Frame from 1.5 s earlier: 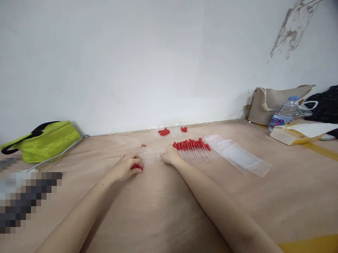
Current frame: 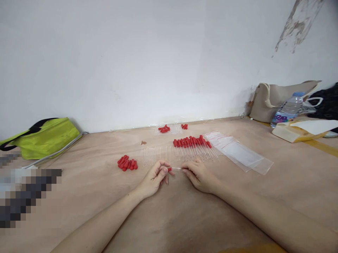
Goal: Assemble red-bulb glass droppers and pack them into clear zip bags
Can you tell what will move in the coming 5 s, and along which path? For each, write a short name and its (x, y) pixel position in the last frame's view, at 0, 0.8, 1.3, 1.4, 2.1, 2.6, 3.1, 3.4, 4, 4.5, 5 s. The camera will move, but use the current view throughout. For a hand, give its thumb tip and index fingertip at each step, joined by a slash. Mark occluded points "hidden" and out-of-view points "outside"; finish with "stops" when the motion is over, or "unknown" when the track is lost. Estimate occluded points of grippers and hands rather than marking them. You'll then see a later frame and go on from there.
red rubber bulb: (169, 169) (169, 178) (168, 181) (168, 180) (170, 179) (185, 141) hidden hidden hidden hidden hidden
clear glass dropper tube: (178, 169) (180, 175) (179, 178) (179, 178) (180, 176) hidden hidden hidden hidden hidden hidden
left hand: (168, 167)/(169, 168) (173, 179)/(173, 183) (174, 181)/(174, 184) (174, 181)/(174, 184) (173, 181)/(176, 178) (165, 172)/(165, 164) (166, 173)/(166, 166) (165, 173)/(165, 166) (136, 159)/(127, 164) (135, 160)/(129, 167) (168, 178)/(168, 176)
right hand: (186, 171)/(181, 171) (187, 174)/(180, 175) (189, 177)/(183, 180) (189, 177)/(183, 180) (187, 177)/(185, 179) (184, 145)/(185, 142) (177, 147)/(180, 142) (172, 151)/(175, 151) (167, 150)/(169, 150) (188, 160)/(191, 164) (192, 161)/(188, 159)

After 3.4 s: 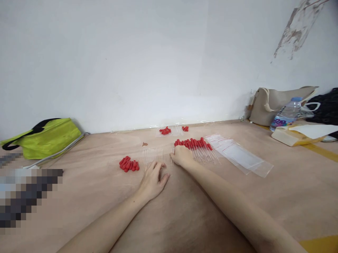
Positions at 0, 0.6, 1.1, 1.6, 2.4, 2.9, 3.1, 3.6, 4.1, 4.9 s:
red rubber bulb: hidden hidden hidden (169, 178) (170, 172) (171, 176) (171, 178) (170, 181) (171, 175) (183, 144)
clear glass dropper tube: hidden hidden (188, 162) (190, 160) (180, 171) (179, 175) (179, 176) (180, 179) (181, 174) hidden
left hand: (167, 174)/(167, 168) (138, 160)/(129, 165) (137, 161)/(130, 168) (170, 180)/(170, 178) (172, 173)/(175, 175) (172, 176)/(175, 179) (174, 178)/(174, 183) (176, 182)/(176, 183) (174, 179)/(174, 171) (172, 178)/(171, 179)
right hand: (173, 153)/(176, 153) (168, 152)/(170, 152) (189, 162)/(192, 166) (193, 163)/(190, 161) (185, 173)/(179, 174) (185, 174)/(179, 175) (186, 175)/(180, 176) (184, 178)/(179, 181) (187, 174)/(184, 175) (182, 147)/(184, 145)

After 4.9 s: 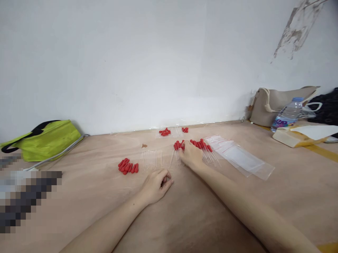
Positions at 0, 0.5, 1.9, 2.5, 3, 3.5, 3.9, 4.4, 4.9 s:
red rubber bulb: hidden hidden (142, 160) (172, 178) (171, 173) (172, 179) (171, 180) (169, 183) (174, 172)
clear glass dropper tube: hidden hidden (190, 167) (186, 168) (182, 171) (180, 177) (180, 177) (179, 181) (184, 172)
left hand: (171, 180)/(170, 181) (156, 169)/(152, 168) (140, 162)/(143, 163) (166, 184)/(172, 185) (169, 175)/(175, 172) (173, 179)/(176, 180) (174, 181)/(175, 183) (175, 184)/(174, 185) (171, 179)/(171, 172)
right hand: (181, 149)/(183, 147) (171, 156)/(171, 157) (191, 170)/(193, 172) (191, 171)/(188, 171) (190, 174)/(187, 175) (188, 177)/(183, 178) (189, 176)/(183, 179) (186, 181)/(183, 185) (190, 171)/(189, 174)

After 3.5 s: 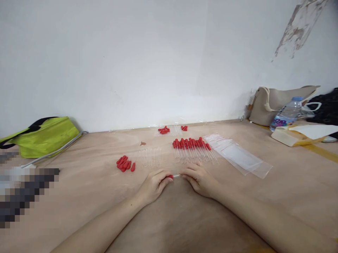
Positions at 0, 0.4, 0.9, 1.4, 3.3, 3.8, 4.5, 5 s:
red rubber bulb: (170, 176) (169, 178) (167, 180) (173, 170) hidden hidden hidden hidden
clear glass dropper tube: hidden hidden hidden hidden hidden (195, 154) (179, 172) (178, 173)
left hand: (171, 177)/(174, 178) (172, 178)/(173, 181) (172, 182)/(172, 183) (169, 177)/(169, 170) (134, 163)/(134, 163) (131, 165)/(135, 167) (168, 173)/(172, 174) (169, 175)/(173, 175)
right hand: (186, 175)/(181, 176) (187, 174)/(181, 177) (184, 179)/(181, 183) (188, 170)/(187, 172) (159, 153)/(162, 153) (196, 153)/(196, 157) (184, 173)/(182, 174) (185, 174)/(181, 174)

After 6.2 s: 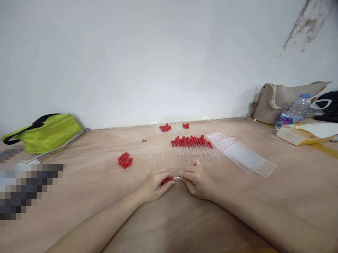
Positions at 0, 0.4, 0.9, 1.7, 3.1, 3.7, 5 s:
red rubber bulb: (168, 180) (167, 173) (178, 142) hidden hidden hidden hidden
red rubber bulb: hidden hidden hidden hidden (156, 160) (157, 158) (165, 160)
clear glass dropper tube: hidden hidden hidden hidden hidden (186, 157) (179, 162)
pile of red rubber bulbs: (125, 160) (125, 160) (125, 160) (125, 158) (148, 154) stops
left hand: (173, 181)/(173, 183) (171, 174)/(173, 171) (167, 174)/(167, 176) (131, 148)/(128, 147) (155, 156)/(151, 152) (158, 160)/(154, 160) (167, 161)/(168, 156)
right hand: (182, 176)/(179, 180) (182, 173)/(183, 175) (182, 151)/(181, 145) (172, 148)/(174, 147) (169, 152)/(171, 152) (190, 158)/(187, 158) (185, 165)/(181, 165)

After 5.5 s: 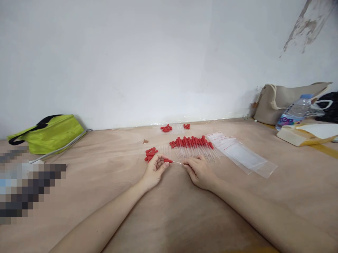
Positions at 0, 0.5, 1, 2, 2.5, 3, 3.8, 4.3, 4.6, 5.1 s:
red rubber bulb: (168, 161) (169, 162) (169, 164) (169, 172) (170, 166) (179, 142) hidden hidden hidden hidden
red rubber bulb: hidden hidden hidden hidden hidden hidden hidden (157, 154) (160, 156) (169, 162)
clear glass dropper tube: hidden hidden hidden hidden hidden hidden hidden hidden (179, 151) (179, 162)
left hand: (170, 163)/(167, 160) (172, 167)/(165, 165) (173, 168)/(172, 163) (174, 174)/(176, 174) (172, 169)/(174, 165) (164, 163)/(165, 160) (153, 157)/(151, 158) (154, 155)/(155, 154) (157, 157)/(160, 156) (170, 164)/(172, 162)
right hand: (187, 166)/(183, 166) (187, 166)/(182, 167) (187, 166)/(182, 166) (191, 171)/(184, 172) (187, 167)/(182, 165) (179, 146)/(179, 142) (171, 151)/(174, 153) (169, 152)/(170, 154) (179, 147)/(182, 148) (185, 164)/(181, 162)

